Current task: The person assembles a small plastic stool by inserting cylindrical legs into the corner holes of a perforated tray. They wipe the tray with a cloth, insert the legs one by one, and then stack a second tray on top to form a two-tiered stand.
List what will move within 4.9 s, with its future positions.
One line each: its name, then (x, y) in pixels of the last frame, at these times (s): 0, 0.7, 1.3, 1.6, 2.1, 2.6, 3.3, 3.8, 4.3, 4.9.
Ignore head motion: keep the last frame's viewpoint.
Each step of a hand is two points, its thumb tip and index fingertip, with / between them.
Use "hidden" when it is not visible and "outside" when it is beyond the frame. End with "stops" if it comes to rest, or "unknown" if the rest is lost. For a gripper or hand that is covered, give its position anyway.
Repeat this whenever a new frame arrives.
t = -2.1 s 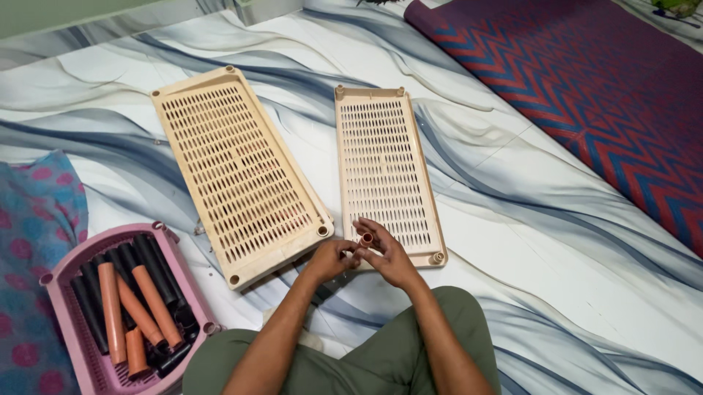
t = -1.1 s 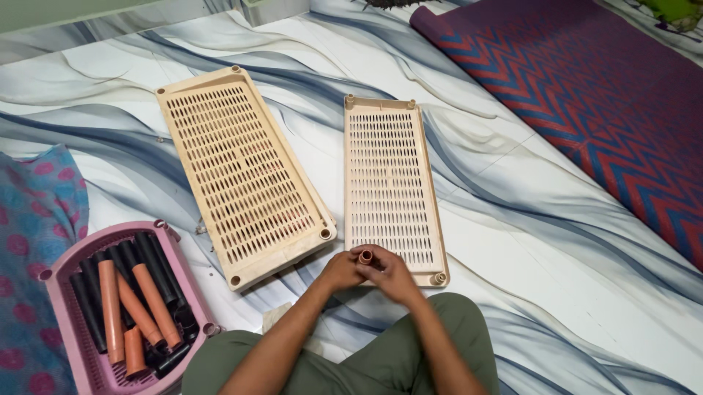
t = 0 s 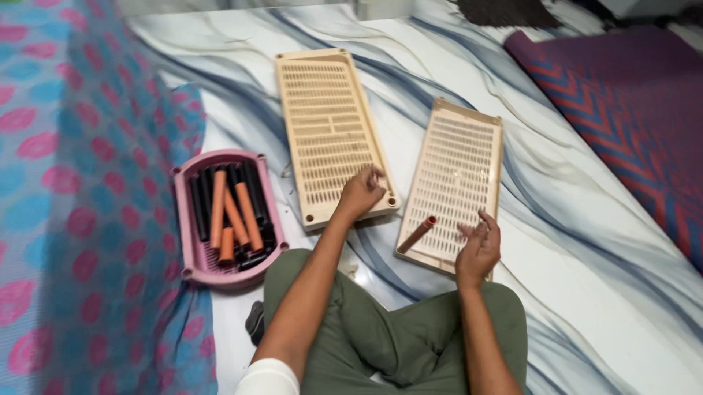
pale beige perforated tray: (455, 184) (455, 184) (455, 184) (455, 184) (455, 184) (461, 179) (466, 175) (464, 180) (462, 181) (462, 185)
orange tube leg: (218, 208) (232, 194) (219, 188) (381, 181) (519, 239) (538, 258) (531, 252) (530, 260) (526, 253) (523, 254)
left hand: (384, 188)/(382, 180) (226, 205)/(211, 198) (208, 194)/(203, 183) (389, 199)/(366, 169) (463, 202)/(470, 209) (470, 265)/(476, 250) (492, 278)/(493, 266) (492, 276)/(493, 270) (488, 279)/(491, 266) (494, 277)/(491, 271)
right hand: (477, 227)/(477, 215) (248, 199)/(248, 193) (254, 212)/(251, 193) (389, 240)/(399, 211) (558, 265)/(554, 246) (566, 248)/(571, 245) (531, 251)/(543, 250) (520, 261)/(521, 251) (518, 259)/(524, 247) (508, 261)/(513, 249)

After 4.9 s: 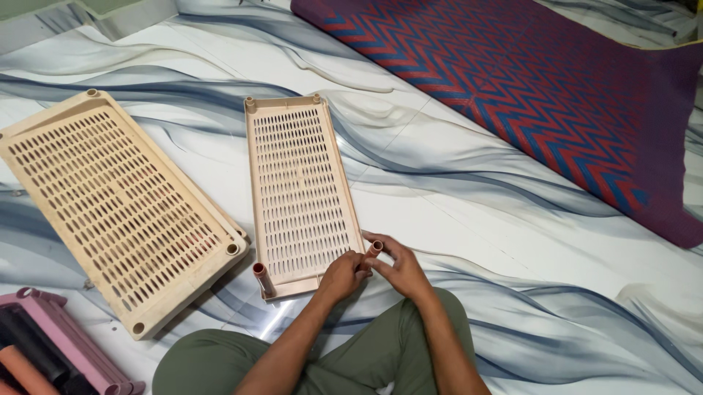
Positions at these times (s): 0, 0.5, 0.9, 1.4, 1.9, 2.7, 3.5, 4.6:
pale beige perforated tray: (301, 192) (302, 194) (300, 196) (306, 185) (345, 183) (406, 215) (385, 195) (303, 190)
orange tube leg: (372, 252) (373, 251) (370, 253) (299, 85) stops
left hand: (369, 272)/(363, 268) (373, 271)/(365, 262) (369, 266)/(366, 260) (326, 274)/(326, 275) (314, 266)/(314, 264) (291, 253)/(280, 247) (354, 273)/(344, 245) (301, 251)/(273, 232)
right hand: (367, 260)/(366, 244) (371, 258)/(368, 244) (364, 258)/(367, 245) (362, 269)/(366, 255) (361, 276)/(362, 260) (354, 271)/(349, 256) (472, 259)/(490, 245) (361, 296)/(358, 288)

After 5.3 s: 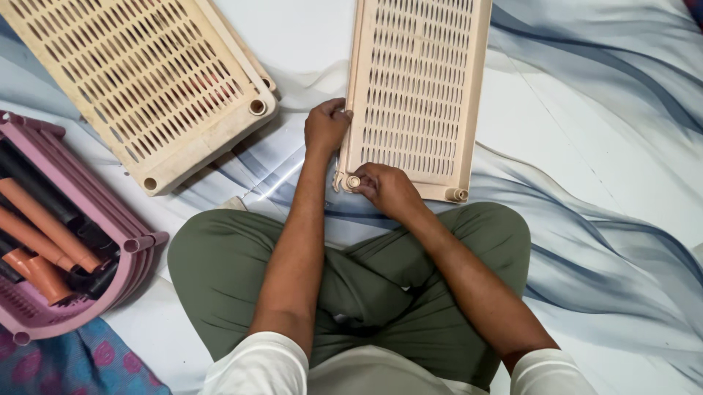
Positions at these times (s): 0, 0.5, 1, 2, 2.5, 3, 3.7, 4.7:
pale beige perforated tray: (415, 71) (410, 58) (404, 69) (404, 69) (404, 69) (404, 69) (402, 54) (414, 48)
orange tube leg: (49, 225) (49, 225) (49, 225) (49, 225) (40, 221) (91, 149) (419, 134) (373, 164)
left hand: (349, 113)/(342, 102) (330, 105)/(317, 99) (338, 134)/(365, 131) outside/(10, 271) outside/(2, 276) (24, 178)/(41, 142) (357, 160)/(358, 148) (337, 172)/(347, 164)
right hand: (354, 190)/(357, 176) (361, 194)/(364, 183) (355, 172)/(360, 134) (65, 282)/(75, 248) (75, 266)/(84, 237) (164, 195)/(162, 179) (464, 129)/(459, 118) (390, 166)/(393, 143)

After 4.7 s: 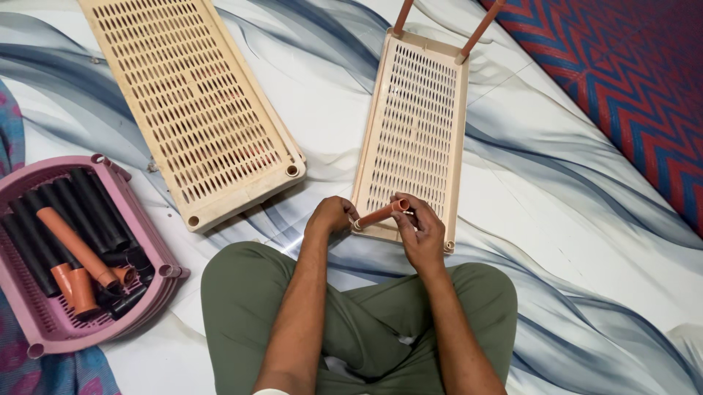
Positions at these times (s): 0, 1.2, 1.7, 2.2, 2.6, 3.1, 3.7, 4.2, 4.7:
pale beige perforated tray: (415, 134) (402, 135) (406, 140) (411, 122) (404, 133) (393, 129) (398, 128) (404, 129) (410, 134)
orange tube leg: (381, 213) (379, 199) (437, 210) (439, 223) (429, 193) (418, 193) (350, 181) stops
left hand: (346, 224)/(355, 218) (348, 183)/(350, 196) (324, 151)/(370, 156) (344, 177)/(383, 183) (321, 170)/(365, 161) (329, 149)/(350, 150) (315, 167)/(328, 160) (320, 179)/(327, 190) (320, 166)/(320, 164)
right hand: (397, 212)/(399, 195) (393, 191)/(391, 180) (476, 237)/(489, 207) (465, 258)/(462, 208) (461, 244)/(477, 177) (438, 216)/(482, 176) (414, 235)/(419, 226) (418, 238)/(419, 230) (402, 220)/(404, 214)

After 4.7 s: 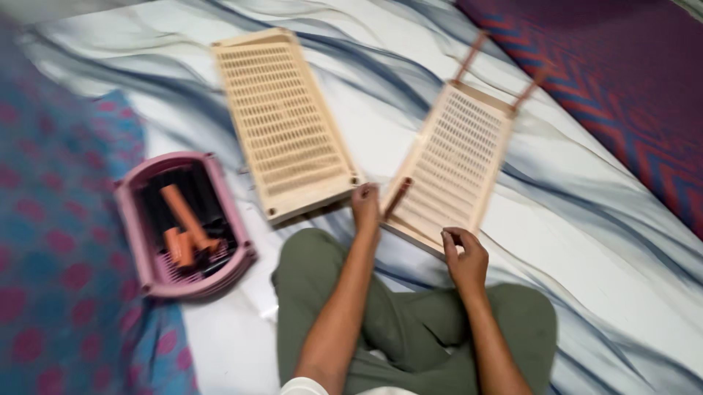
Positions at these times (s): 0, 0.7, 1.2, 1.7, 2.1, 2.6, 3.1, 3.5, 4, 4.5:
orange tube leg: (185, 216) (171, 201) (170, 198) (182, 184) (350, 174) (537, 209) (517, 240) (514, 237) (513, 241) (506, 242)
left hand: (373, 183)/(373, 183) (162, 210)/(168, 208) (162, 205)/(163, 204) (188, 165)/(182, 157) (340, 161)/(342, 148) (460, 245)/(456, 226) (441, 261)/(446, 255) (442, 253)/(446, 253) (443, 253)/(447, 251) (424, 246)/(403, 262)
right hand: (446, 234)/(448, 230) (198, 239)/(206, 215) (192, 229)/(205, 218) (226, 212)/(224, 183) (367, 197)/(369, 162) (582, 210)/(573, 205) (518, 241)/(519, 236) (511, 243)/(518, 237) (504, 243)/(521, 243) (500, 239)/(505, 238)

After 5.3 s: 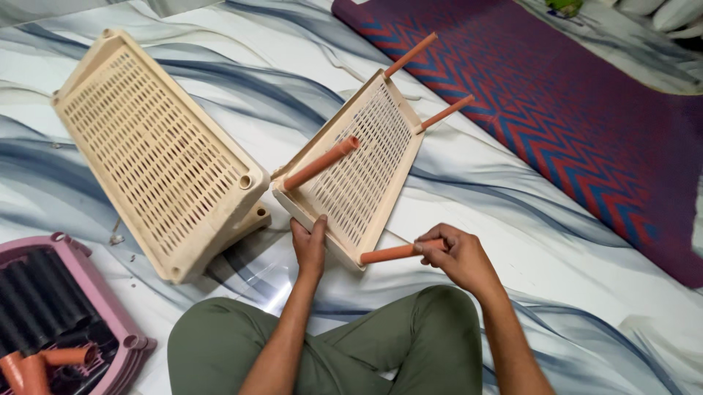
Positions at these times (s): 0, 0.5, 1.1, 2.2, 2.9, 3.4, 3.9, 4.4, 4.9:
pale beige perforated tray: (358, 165) (352, 176) (368, 181) (363, 180) (353, 176) (350, 166) (349, 129) (383, 137) (393, 146)
orange tube leg: (402, 251) (386, 237) (401, 247) (395, 297) (380, 280) (371, 274) (384, 264) (384, 264) hidden
left hand: (323, 216)/(311, 210) (321, 227)/(317, 221) (346, 227)/(353, 231) (333, 196)/(338, 191) (318, 194)/(327, 193) (312, 198)/(317, 193) (363, 216)/(343, 196) (373, 238)/(379, 212) (356, 227)/(305, 205)
right hand: (420, 247)/(421, 244) (386, 227)/(394, 217) (405, 247)/(408, 234) (412, 318)/(411, 304) (393, 301)/(410, 281) (377, 293)/(385, 260) (346, 265)/(343, 259) (360, 296)/(353, 294) (418, 210)/(404, 209)

